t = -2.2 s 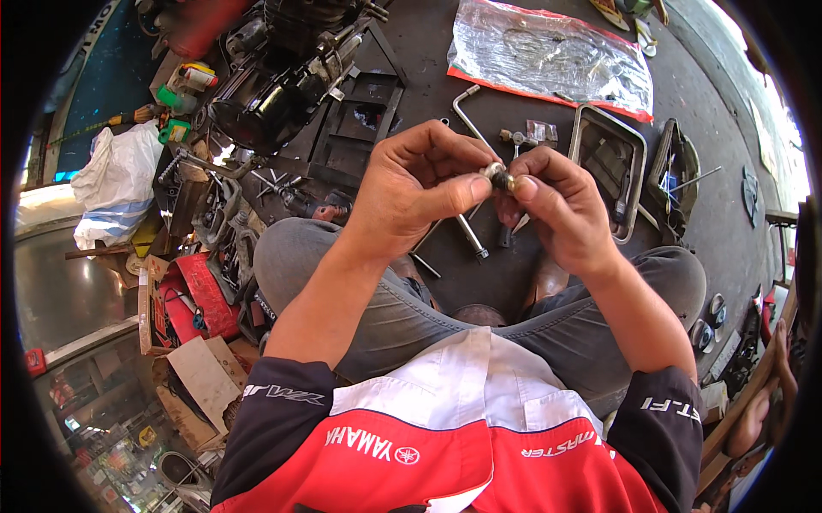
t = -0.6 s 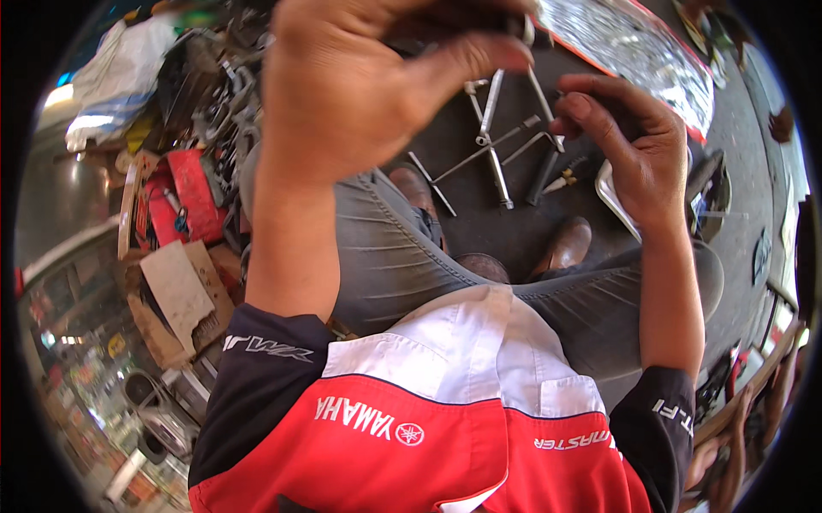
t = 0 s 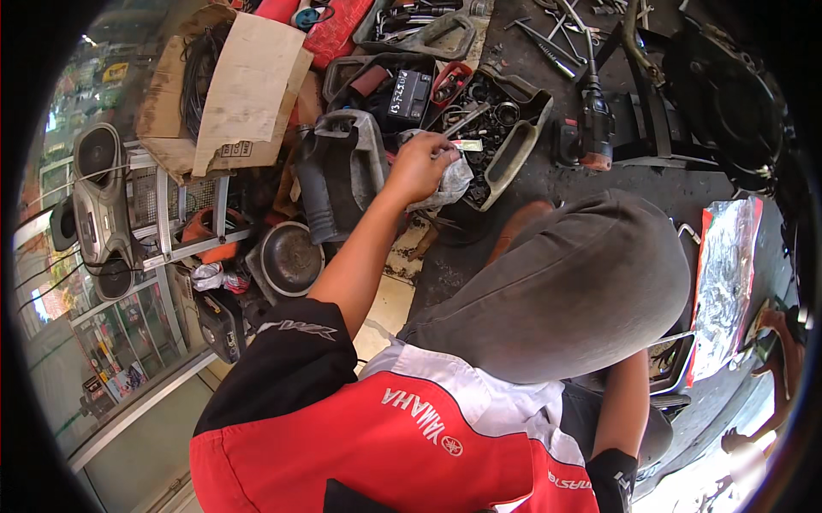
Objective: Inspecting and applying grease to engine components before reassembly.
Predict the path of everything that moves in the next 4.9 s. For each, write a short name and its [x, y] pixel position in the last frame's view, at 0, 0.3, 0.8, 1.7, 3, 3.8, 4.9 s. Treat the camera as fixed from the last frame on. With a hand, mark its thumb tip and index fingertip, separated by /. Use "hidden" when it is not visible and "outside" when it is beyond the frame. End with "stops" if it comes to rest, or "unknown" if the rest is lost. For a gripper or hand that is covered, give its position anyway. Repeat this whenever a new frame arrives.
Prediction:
metal bolt with washer: hidden hidden hidden [697, 351] [687, 317] [696, 302] [694, 366]
orange and silver squeeze tube: [467, 145] [467, 145] [445, 142] [681, 392] [672, 360] [685, 338] [713, 414]
small white tube cap: hidden hidden hidden [678, 389] [672, 360] hidden hidden
left hand: [453, 152]/[449, 142] [438, 184]/[432, 174] [419, 170]/[417, 157] [695, 358]/[701, 343] [684, 327]/[688, 309] [699, 316]/[698, 297] [691, 373]/[694, 358]
right hand: [595, 267]/[594, 255] [506, 189]/[501, 177] [459, 155]/[461, 153] [668, 384]/[673, 372] [667, 368]/[678, 362] [667, 343]/[673, 326] [705, 412]/[728, 400]

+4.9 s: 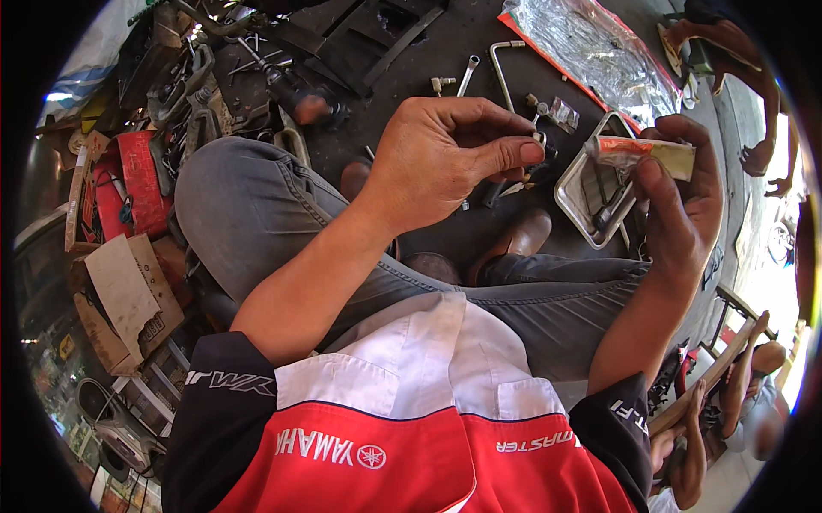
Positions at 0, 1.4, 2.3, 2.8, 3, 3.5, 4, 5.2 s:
metal bolt with washer: [538, 139] hidden [549, 177] [549, 186] [548, 188] [546, 143] [514, 105] [523, 96]
orange and silver squeeze tube: [640, 154] [614, 177] [615, 175] [617, 177] [617, 177] [610, 139] [595, 137] [601, 143]
right hand: [634, 164]/[657, 118] [612, 176]/[624, 149] [617, 175]/[624, 150] [625, 175]/[629, 150] [629, 174]/[625, 149] [639, 135]/[622, 121] [601, 144]/[619, 131] [603, 155]/[627, 145]

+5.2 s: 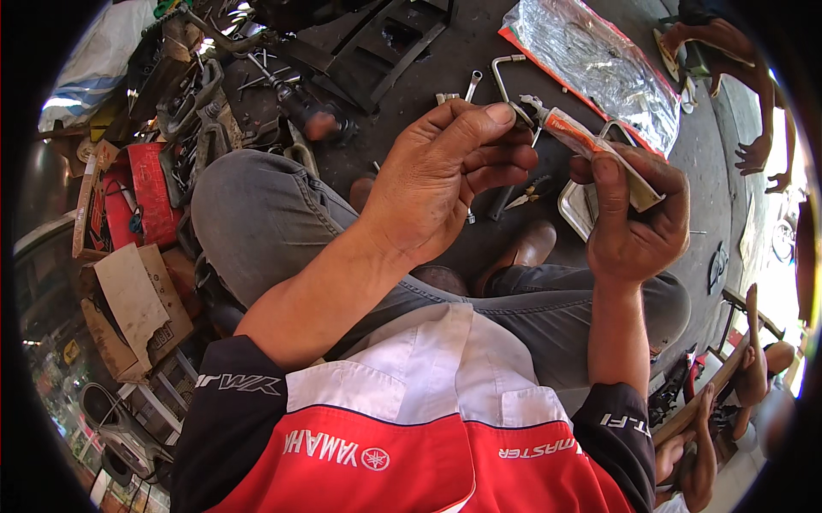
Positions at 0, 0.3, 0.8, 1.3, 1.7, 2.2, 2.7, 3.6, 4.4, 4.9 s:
metal bolt with washer: [523, 112] [523, 108] [521, 108] [459, 100] [464, 94] [482, 120] [505, 119] [494, 148] [501, 155] [478, 141]
orange and silver squeeze tube: [597, 153] [598, 151] [594, 138] [455, 143] [447, 153] [460, 187] [496, 179] [496, 203] [504, 210] [497, 197]
small white tube cap: hidden hidden hidden hidden hidden [569, 96] [565, 133] [514, 194] [517, 204] hidden
left hand: [488, 106]/[503, 118] [485, 101]/[509, 113] [476, 95]/[511, 111] [445, 104]/[464, 122] [457, 91]/[459, 112] [478, 118]/[475, 122] [500, 122]/[491, 130] [492, 159]/[479, 156] [499, 165]/[482, 149] [480, 152]/[456, 140]
right hand: [599, 164]/[622, 153] [601, 165]/[626, 157] [608, 155]/[624, 148] [473, 168]/[477, 164] [509, 139]/[514, 138] [560, 94]/[567, 100] [573, 139]/[569, 119] [532, 205]/[514, 188] [516, 209]/[522, 194] [510, 194]/[522, 190]

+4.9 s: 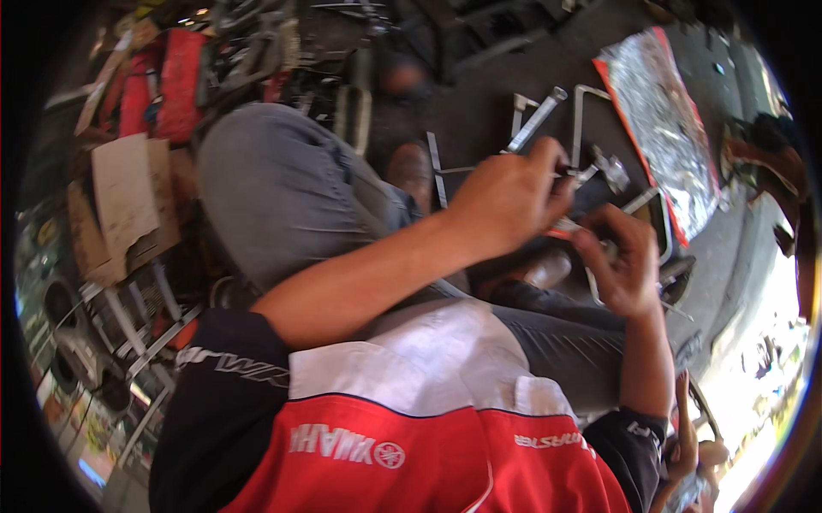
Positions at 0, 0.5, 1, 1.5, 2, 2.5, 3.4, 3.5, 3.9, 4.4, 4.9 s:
metal bolt with washer: [572, 174] [475, 101] [411, 85] [488, 98] [624, 130] [639, 125] [540, 3] [541, 4] [540, 3] [549, 5] outside
orange and silver squeeze tube: [563, 231] [365, 139] [320, 132] stops
left hand: [569, 185]/[551, 162] [474, 114]/[459, 105] [395, 91]/[414, 95] [465, 102]/[480, 108] [608, 152]/[595, 130] [648, 149]/[611, 104] outside outside outside outside outside
right hand: [579, 236]/[587, 235] [396, 141]/[393, 140] [410, 135]/[414, 131] [487, 129]/[505, 116] [590, 161]/[635, 158] [621, 133]/[637, 132] [535, 7]/[541, 4] [536, 7]/[542, 4] [543, 8]/[541, 3] [549, 11]/[531, 6] [549, 10]/[543, 4]

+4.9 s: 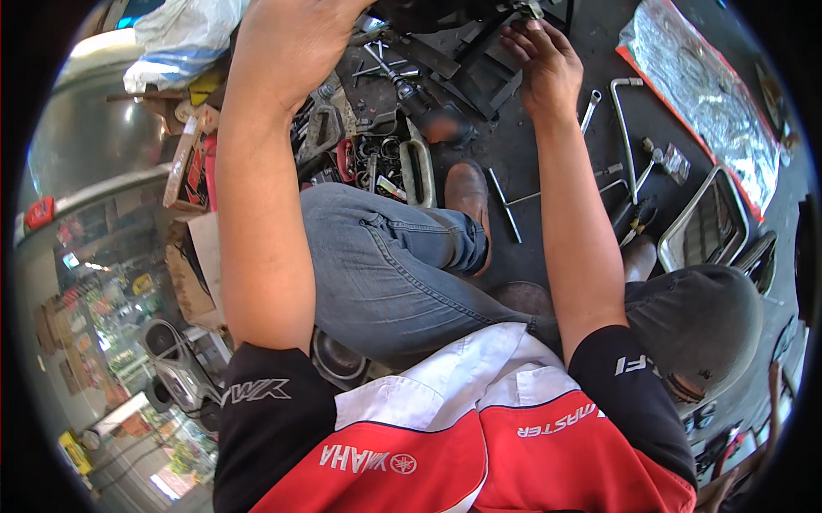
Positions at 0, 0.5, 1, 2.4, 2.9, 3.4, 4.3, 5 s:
metal bolt with washer: [530, 10] [539, 12] [543, 10] [547, 10] [544, 11] hidden hidden hidden
right hand: [533, 22]/[529, 17] [549, 17]/[534, 17] [536, 11]/[537, 24] [553, 21]/[543, 29] [548, 19]/[537, 25] [530, 55]/[523, 65] [755, 235]/[756, 224] [745, 288]/[747, 291]

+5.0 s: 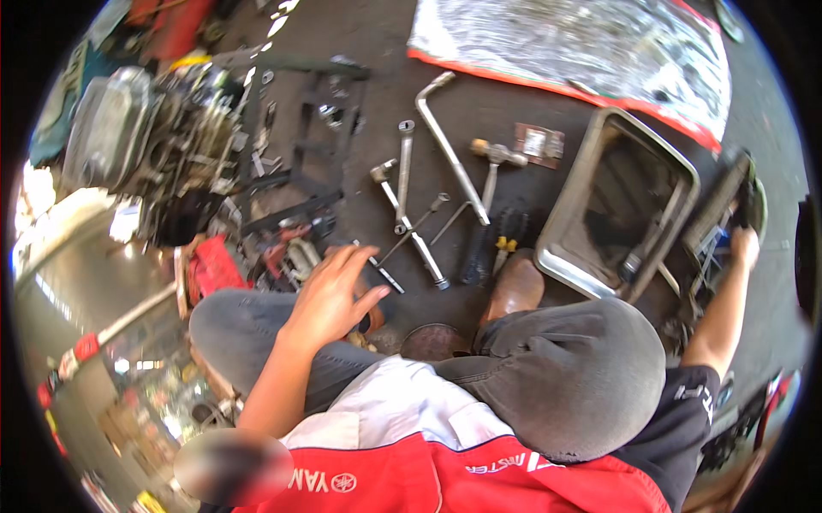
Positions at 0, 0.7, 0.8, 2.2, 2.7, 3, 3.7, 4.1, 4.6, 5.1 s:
long steel socket handle: [411, 231] [411, 231] [411, 231] [411, 231] [432, 213] [414, 218] [350, 261] [196, 377] [184, 367] [178, 361]
small steel socket: [389, 164] [389, 164] [389, 164] [389, 164] [416, 148] [398, 153] [355, 139] [323, 191] [286, 260] hidden
left hand: [384, 296]/[374, 256] [248, 335]/[222, 314] [221, 336]/[194, 319] [245, 214]/[242, 212] [140, 352]/[131, 340] [196, 308]/[181, 281] [295, 191]/[327, 211] [191, 397]/[236, 389] [173, 384]/[185, 373] [170, 380]/[191, 362]
right hand: [738, 227]/[743, 229] [767, 171]/[759, 160] [761, 166]/[753, 155] [453, 237]/[513, 202] [443, 258]/[460, 243] [421, 260]/[437, 252] [375, 298]/[406, 284] [204, 396]/[221, 362] [240, 307]/[251, 295] [203, 262]/[208, 241]

